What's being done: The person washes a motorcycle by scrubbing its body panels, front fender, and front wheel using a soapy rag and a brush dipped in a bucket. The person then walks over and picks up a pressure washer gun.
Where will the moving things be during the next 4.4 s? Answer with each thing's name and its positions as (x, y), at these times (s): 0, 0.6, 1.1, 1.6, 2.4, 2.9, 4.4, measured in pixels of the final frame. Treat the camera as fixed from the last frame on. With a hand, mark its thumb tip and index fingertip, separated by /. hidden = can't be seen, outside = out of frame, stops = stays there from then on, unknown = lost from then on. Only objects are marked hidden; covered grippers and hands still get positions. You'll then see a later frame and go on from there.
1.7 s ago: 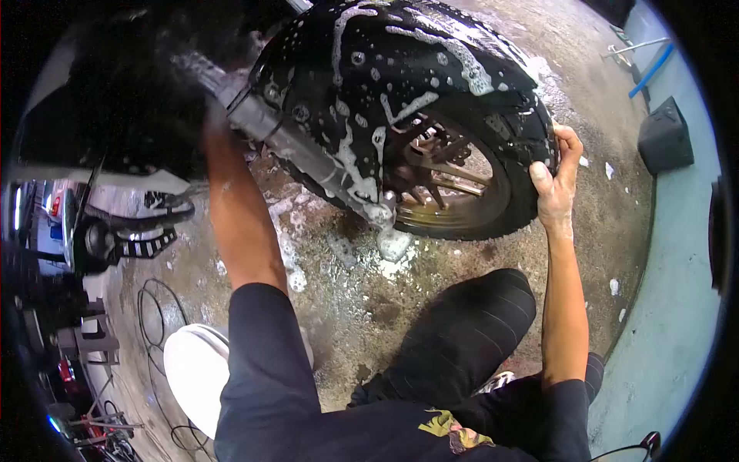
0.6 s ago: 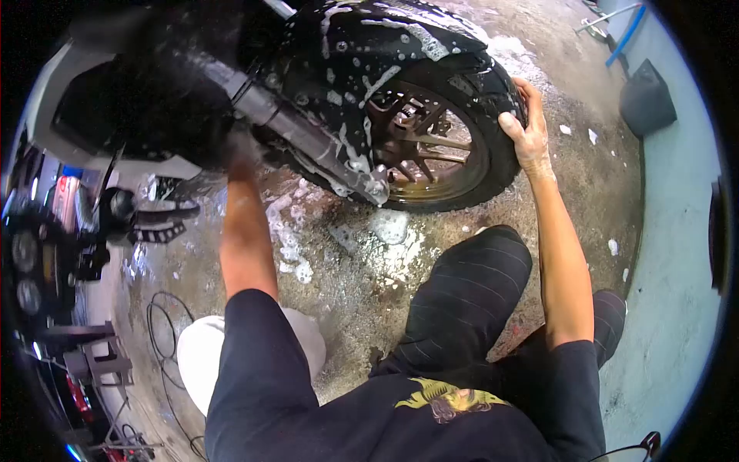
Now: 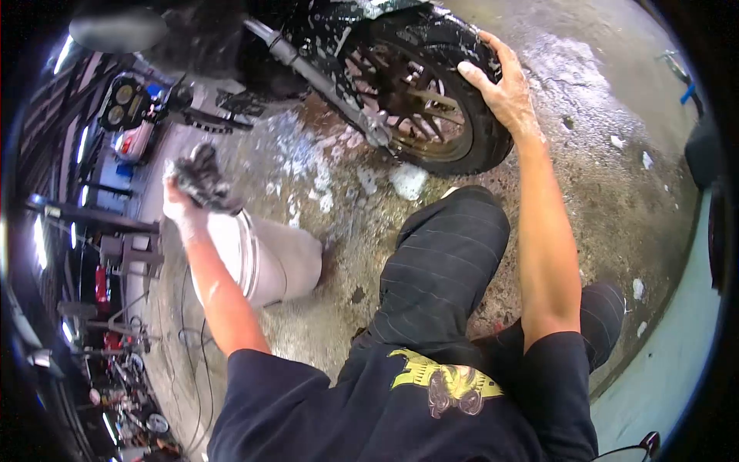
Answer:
gray soapy rag: (203, 181) (249, 285) (262, 315) (371, 145) (405, 135) (377, 160) (369, 146)
left hand: (171, 174)/(186, 163) (252, 285)/(250, 287) (260, 319)/(257, 300) (341, 143)/(361, 76) (363, 155)/(375, 145) (323, 146)/(332, 136) (255, 161)/(257, 163)
right hand: (464, 68)/(484, 38) (524, 95)/(536, 69) (531, 86)/(541, 62) (417, 108)/(410, 93) (388, 96)/(396, 82) (430, 132)/(433, 123) (414, 75)/(455, 55)

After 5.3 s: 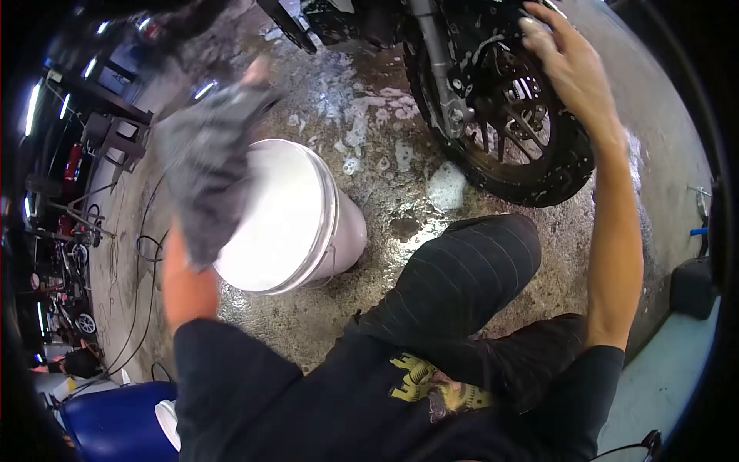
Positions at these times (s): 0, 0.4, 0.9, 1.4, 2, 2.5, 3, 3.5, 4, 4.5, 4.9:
gray soapy rag: (210, 162) (285, 235) (284, 159) (547, 98) (501, 64) (548, 133) (385, 62) (382, 48) (527, 184) (513, 93) (498, 103)
left hand: (255, 104)/(267, 97) (296, 213)/(289, 208) (268, 144)/(276, 132) (549, 114)/(545, 93) (509, 35)/(488, 33) (547, 132)/(543, 123) (404, 71)/(403, 68) (408, 64)/(397, 57) (525, 166)/(521, 161) (522, 124)/(519, 89) (495, 121)/(499, 104)
right hand: (528, 21)/(528, 10) (592, 54)/(578, 51) (672, 149)/(659, 133) (647, 182)/(633, 167) (607, 130)/(599, 116) (612, 133)/(603, 119) (610, 136)/(604, 126) (612, 138)/(600, 125) (609, 137)/(603, 128) (599, 148)/(599, 136) (598, 142)/(595, 132)

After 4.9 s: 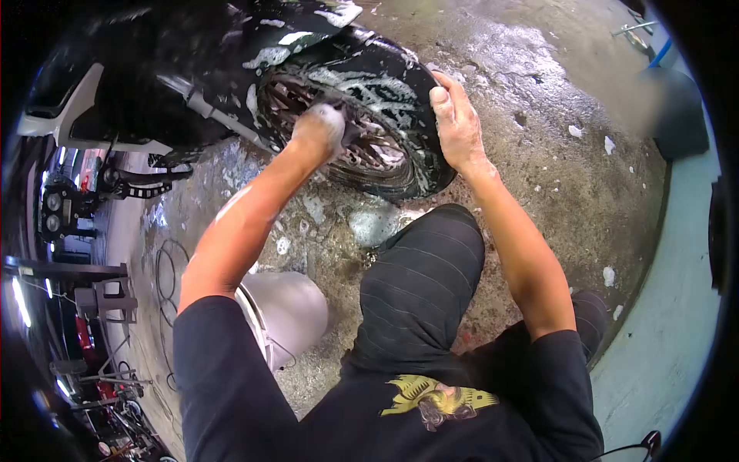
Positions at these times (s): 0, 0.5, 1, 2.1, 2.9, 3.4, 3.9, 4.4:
gray soapy rag: (333, 125) (334, 118) (354, 157) (348, 185) (310, 189) (306, 180) hidden hidden
left hand: (339, 145)/(335, 125) (344, 130)/(344, 119) (373, 175)/(350, 160) (336, 175)/(349, 168) (303, 178)/(313, 169) (292, 148)/(310, 139) (262, 129)/(273, 125) (293, 109)/(292, 105)
right hand: (435, 91)/(436, 77) (432, 98)/(439, 80) (438, 97)/(442, 77) (441, 94)/(444, 82) (456, 91)/(442, 83) stops

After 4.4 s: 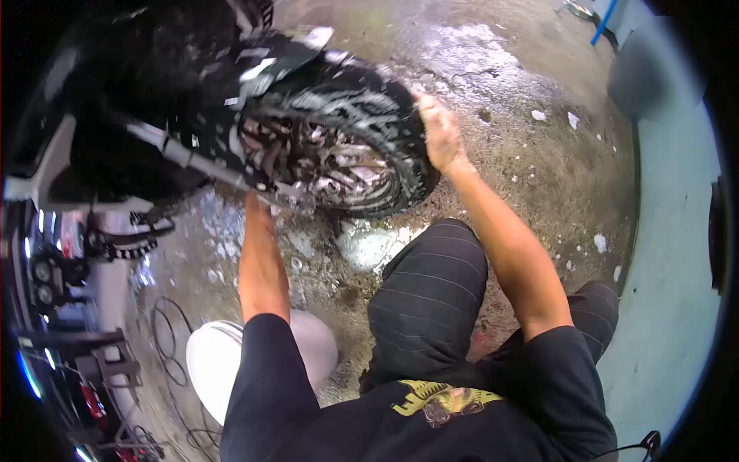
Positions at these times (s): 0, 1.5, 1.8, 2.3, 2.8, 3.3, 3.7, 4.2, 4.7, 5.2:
gray soapy rag: hidden (289, 144) (304, 169) (298, 139) (343, 156) (376, 174) (356, 175) (343, 206) (282, 217) (246, 201)
left hand: (266, 147)/(264, 143) (308, 131)/(286, 136) (316, 154)/(309, 154) (303, 115)/(282, 107) (347, 148)/(325, 131) (389, 178)/(381, 162) (355, 177)/(351, 169) (349, 200)/(339, 185) (269, 194)/(280, 185) (233, 177)/(244, 165)

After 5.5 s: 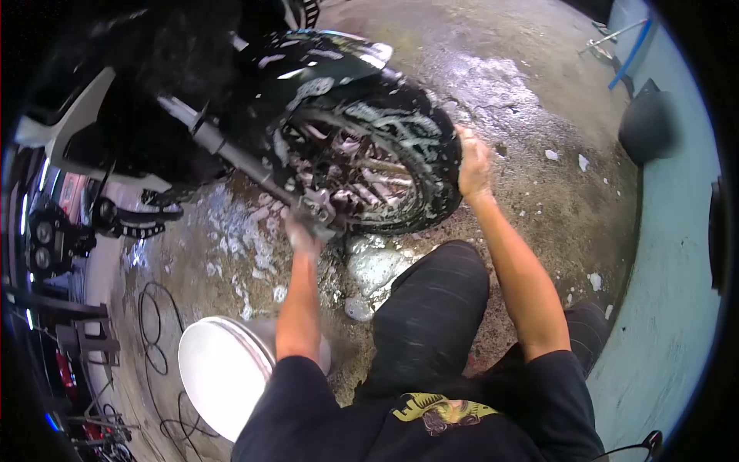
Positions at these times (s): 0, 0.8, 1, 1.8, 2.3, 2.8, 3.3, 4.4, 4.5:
gray soapy rag: (311, 224) (233, 162) (213, 155) (282, 204) (311, 220) (343, 234) (308, 244) (298, 137) (304, 146)
left hand: (288, 211)/(300, 200) (252, 174)/(239, 162) (244, 152)/(237, 148) (268, 172)/(265, 164) (300, 197)/(290, 187) (314, 214)/(318, 200) (270, 226)/(282, 212) (244, 45)/(242, 50) (241, 53)/(243, 54)
right hand: (469, 133)/(454, 127) (467, 136)/(452, 126) (468, 139)/(453, 130) (467, 135)/(451, 125) (467, 137)/(454, 128) (466, 141)/(458, 126) (467, 140)/(453, 132) (275, 169)/(283, 144) (276, 171)/(282, 150)

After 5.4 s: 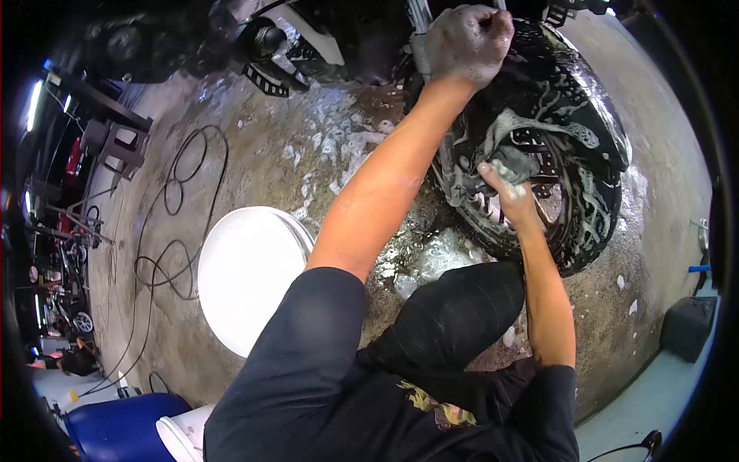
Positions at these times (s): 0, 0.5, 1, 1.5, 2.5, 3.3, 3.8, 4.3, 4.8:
gray soapy rag: (508, 165) (500, 185) (483, 252) (420, 199) (544, 262) (273, 255) hidden hidden hidden
white plastic bucket: (259, 277) (259, 277) (259, 277) (259, 277) (259, 277) (259, 277) (284, 293) (379, 365) (519, 361)
left hand: (512, 15)/(496, 15) (515, 14)/(497, 23) (433, 218)/(429, 202) (404, 164)/(403, 173) (542, 232)/(553, 244) (294, 282)/(277, 271) (322, 348)/(290, 325) (454, 401)/(412, 391) (575, 331)/(537, 354)
right hand: (482, 162)/(485, 163) (478, 183)/(478, 172) (494, 258)/(486, 260) (581, 271)/(573, 248) (616, 225)/(620, 199) (530, 291)/(560, 254) (560, 438)/(563, 427) (642, 439)/(637, 435) unknown

